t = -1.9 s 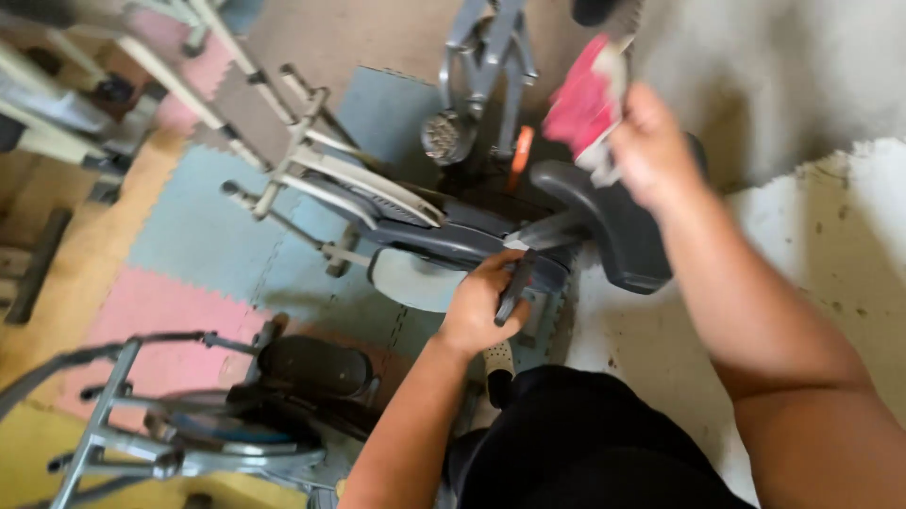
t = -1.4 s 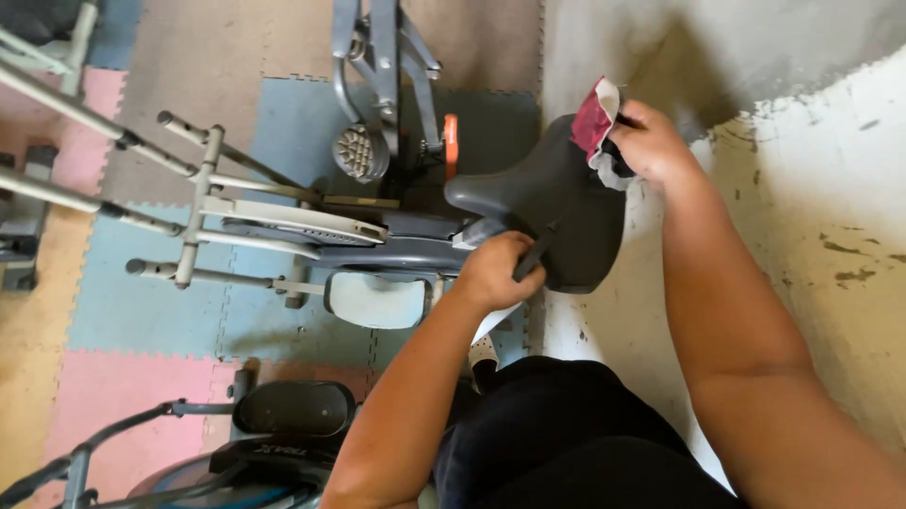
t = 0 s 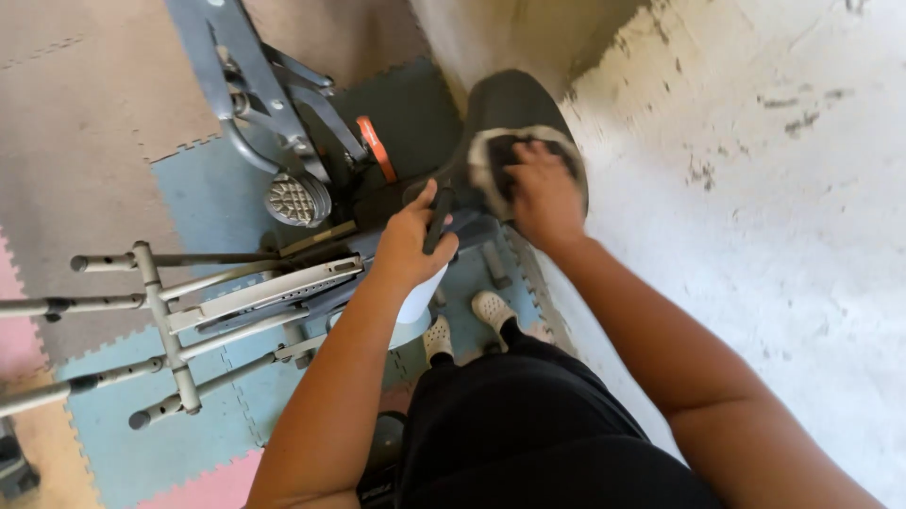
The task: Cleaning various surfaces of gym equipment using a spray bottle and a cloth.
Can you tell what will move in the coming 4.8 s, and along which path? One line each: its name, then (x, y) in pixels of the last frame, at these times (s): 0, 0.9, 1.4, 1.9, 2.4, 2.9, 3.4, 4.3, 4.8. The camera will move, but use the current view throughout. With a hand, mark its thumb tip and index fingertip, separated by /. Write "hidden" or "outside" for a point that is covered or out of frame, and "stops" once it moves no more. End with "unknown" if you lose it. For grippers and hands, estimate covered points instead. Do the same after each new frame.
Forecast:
white spray bottle with black trigger: (429, 252) (438, 257) (448, 255) (459, 249) (462, 249) (462, 247) (441, 253) (391, 274) (385, 264)
round red and black cloth with beige edge: (518, 164) (556, 220) (543, 154) (514, 117) (491, 86) (489, 124) (476, 138) (486, 185) (431, 179)
left hand: (447, 240)/(445, 227) (450, 250)/(444, 239) (459, 249)/(449, 241) (470, 246)/(454, 242) (472, 245)/(457, 246) (473, 245)/(455, 246) (456, 239)/(445, 225) (403, 260)/(402, 240) (400, 248)/(400, 227)
right hand: (521, 189)/(511, 173) (557, 241)/(547, 227) (556, 182)/(545, 164) (516, 140)/(514, 107) (487, 115)/(487, 78) (484, 148)/(477, 112) (475, 162)/(464, 129) (492, 225)/(477, 192) (408, 221)/(390, 192)

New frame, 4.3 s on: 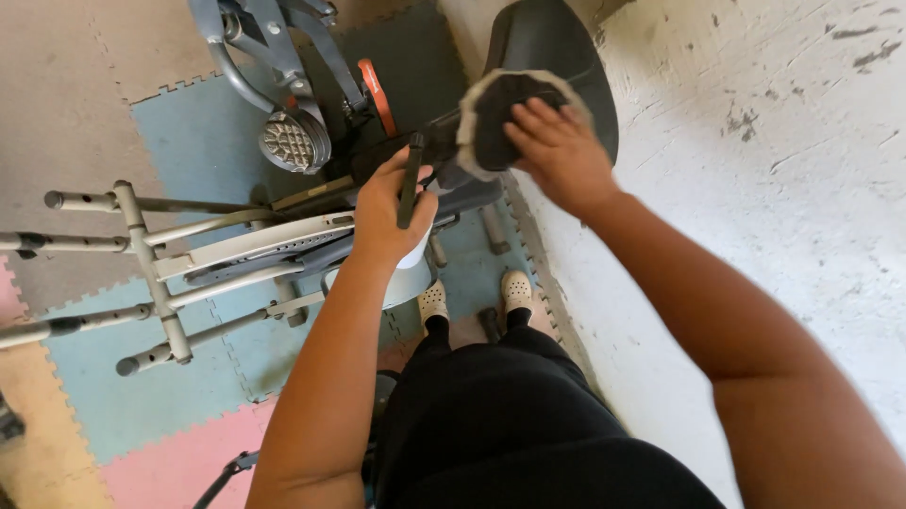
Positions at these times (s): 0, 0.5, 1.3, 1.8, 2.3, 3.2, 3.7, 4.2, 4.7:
white spray bottle with black trigger: (409, 212) (404, 200) (427, 191) (505, 211) (484, 199) (448, 173) (461, 162) (469, 176) (471, 177)
round red and black cloth with beige edge: (515, 119) (454, 111) (486, 123) (633, 187) (579, 117) (529, 144) (538, 121) (577, 130) (590, 78)
left hand: (424, 196)/(422, 175) (422, 183)/(421, 160) (440, 182)/(440, 166) (523, 212)/(524, 199) (504, 182)/(502, 171) (469, 154)/(457, 142) (472, 162)/(450, 148) (479, 177)/(456, 159) (477, 178)/(455, 159)
right hand: (518, 165)/(505, 126) (426, 157)/(408, 123) (496, 180)/(461, 147) (642, 201)/(639, 176) (559, 162)/(559, 120) (521, 197)/(499, 155) (492, 170)/(511, 112) (543, 165)/(568, 122) (572, 115)/(597, 76)

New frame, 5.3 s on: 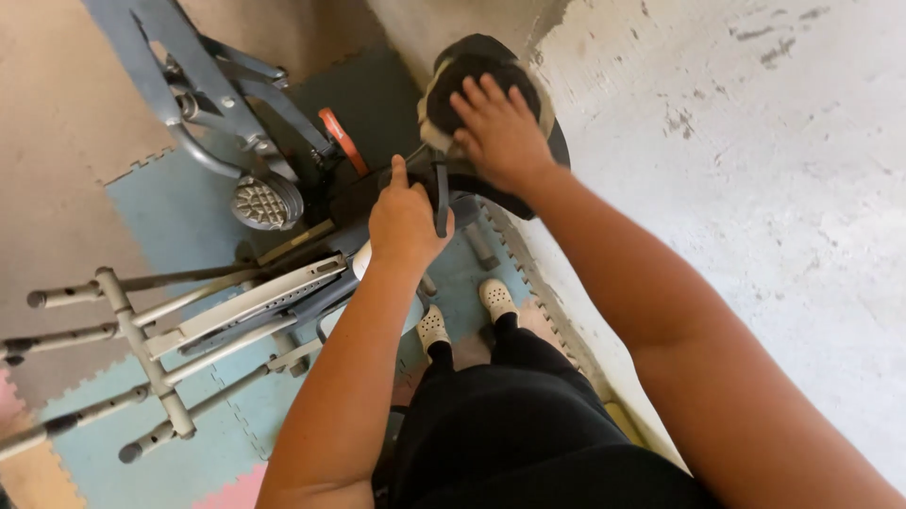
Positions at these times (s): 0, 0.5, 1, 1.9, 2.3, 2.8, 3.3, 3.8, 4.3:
white spray bottle with black trigger: (437, 212) (446, 206) (434, 283) (433, 267) (407, 257) (399, 270) (396, 258) (381, 217) (354, 136)
round red and black cloth with beige edge: (481, 102) (462, 116) (454, 101) (427, 158) (396, 166) (461, 147) (417, 154) (521, 108) (512, 93)
left hand: (444, 211)/(421, 205) (454, 203)/(429, 201) (436, 260)/(434, 255) (429, 234)/(425, 233) (409, 227)/(404, 225) (390, 237)/(384, 238) (400, 233)/(384, 229) (374, 201)/(355, 198) (369, 124)/(320, 121)
right hand: (461, 136)/(458, 92) (456, 158)/(438, 123) (431, 148)/(419, 132) (426, 211)/(393, 179) (363, 194)/(386, 186) (462, 199)/(423, 157) (405, 192)/(383, 173) (501, 152)/(495, 101) (465, 131)/(468, 84)

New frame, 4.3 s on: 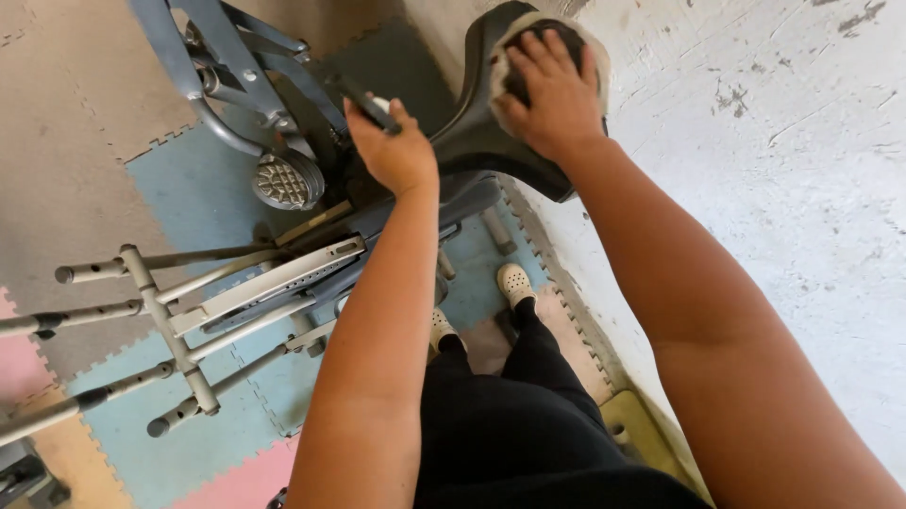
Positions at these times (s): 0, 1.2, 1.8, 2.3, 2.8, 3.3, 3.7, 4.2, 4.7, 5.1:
white spray bottle with black trigger: (379, 116) (387, 107) (392, 112) (405, 101) (418, 89) (419, 89) (418, 84) (424, 88) (421, 91) (412, 89)
round red and black cloth with beige edge: (549, 71) (502, 22) (496, 17) (491, 34) (535, 88) (515, 114) (516, 30) (571, 129) (568, 165) (498, 144)
left hand: (395, 103)/(344, 100) (411, 95)/(372, 83) (418, 99)/(390, 97) (422, 101)/(399, 98) (435, 98)/(416, 93) (439, 94)/(420, 83) (434, 89)/(415, 72) (440, 96)/(421, 84) (438, 99)/(418, 82) (431, 95)/(412, 81)
right hand: (497, 112)/(501, 61) (458, 58)/(466, 37) (468, 56)/(470, 33) (454, 56)/(459, 37) (491, 113)/(502, 59) (471, 132)/(485, 85) (475, 46)/outside (517, 149)/(549, 98) (537, 202)/(537, 153) (479, 183)/(467, 131)

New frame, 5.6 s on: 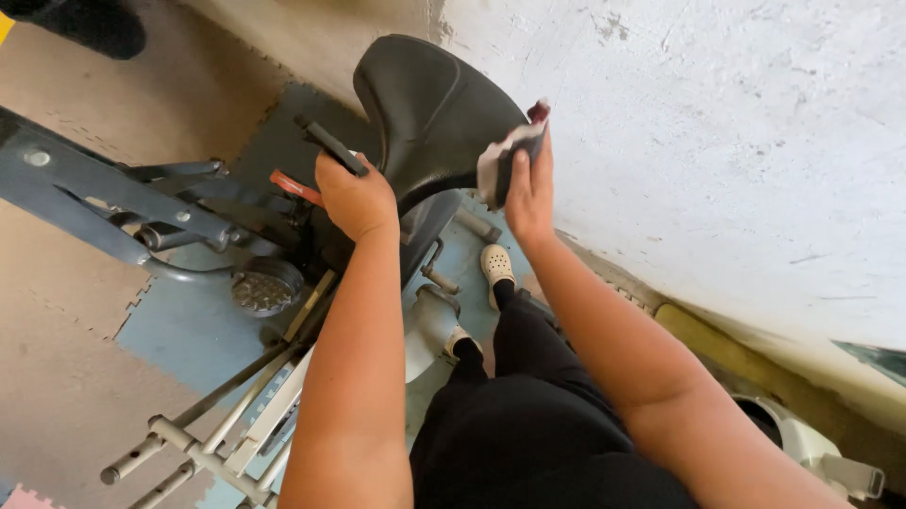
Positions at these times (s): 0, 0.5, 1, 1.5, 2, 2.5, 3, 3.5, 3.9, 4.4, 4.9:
white spray bottle with black trigger: (337, 153) (345, 142) (339, 129) (289, 235) (311, 262) (312, 281) (312, 306) (326, 309) (346, 305) (354, 312) (384, 290)
round red and black cloth with beige edge: (511, 158) (464, 110) (349, 67) (385, 121) (411, 181) (374, 203) (349, 224) (446, 143) (370, 206) (348, 235) (415, 163)
left hand: (360, 152)/(337, 148) (375, 138)/(346, 122) (369, 124)/(332, 112) (292, 221)/(269, 228) (316, 250)/(292, 258) (321, 268)/(297, 273) (318, 293)/(294, 297) (330, 296)/(308, 299) (354, 294)/(334, 297) (360, 297)/(339, 304) (388, 272)/(368, 284)
right hand: (521, 150)/(537, 118) (446, 152)/(432, 96) (338, 76)/(347, 60) (370, 175)/(379, 170) (448, 212)/(396, 225) (387, 245)/(354, 235) (324, 252)/(350, 227) (437, 203)/(399, 154) (346, 250)/(349, 223) (308, 253)/(357, 225) (451, 206)/(393, 203)

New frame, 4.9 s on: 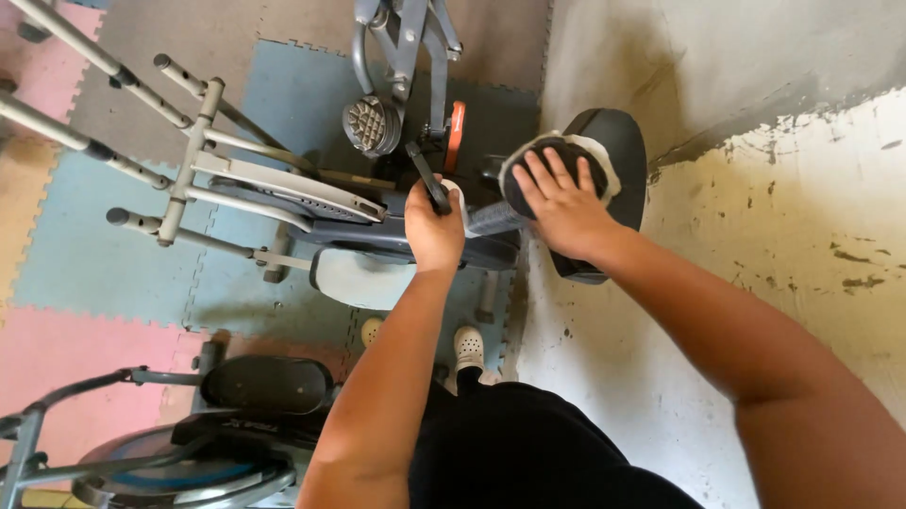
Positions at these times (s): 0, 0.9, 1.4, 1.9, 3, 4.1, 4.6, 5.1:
white spray bottle with black trigger: (439, 195) (462, 186) (457, 166) (380, 163) outside hidden hidden outside
round red and black cloth with beige edge: (558, 174) (622, 130) (597, 154) (513, 168) outside outside outside outside
left hand: (456, 191)/(438, 179) (479, 186)/(458, 172) (479, 172)/(461, 159) (405, 147)/(384, 138) outside unknown
right hand: (533, 223)/(517, 170) (571, 155)/(584, 122) (549, 188)/(562, 143) (459, 172)/(476, 145) outside outside outside outside

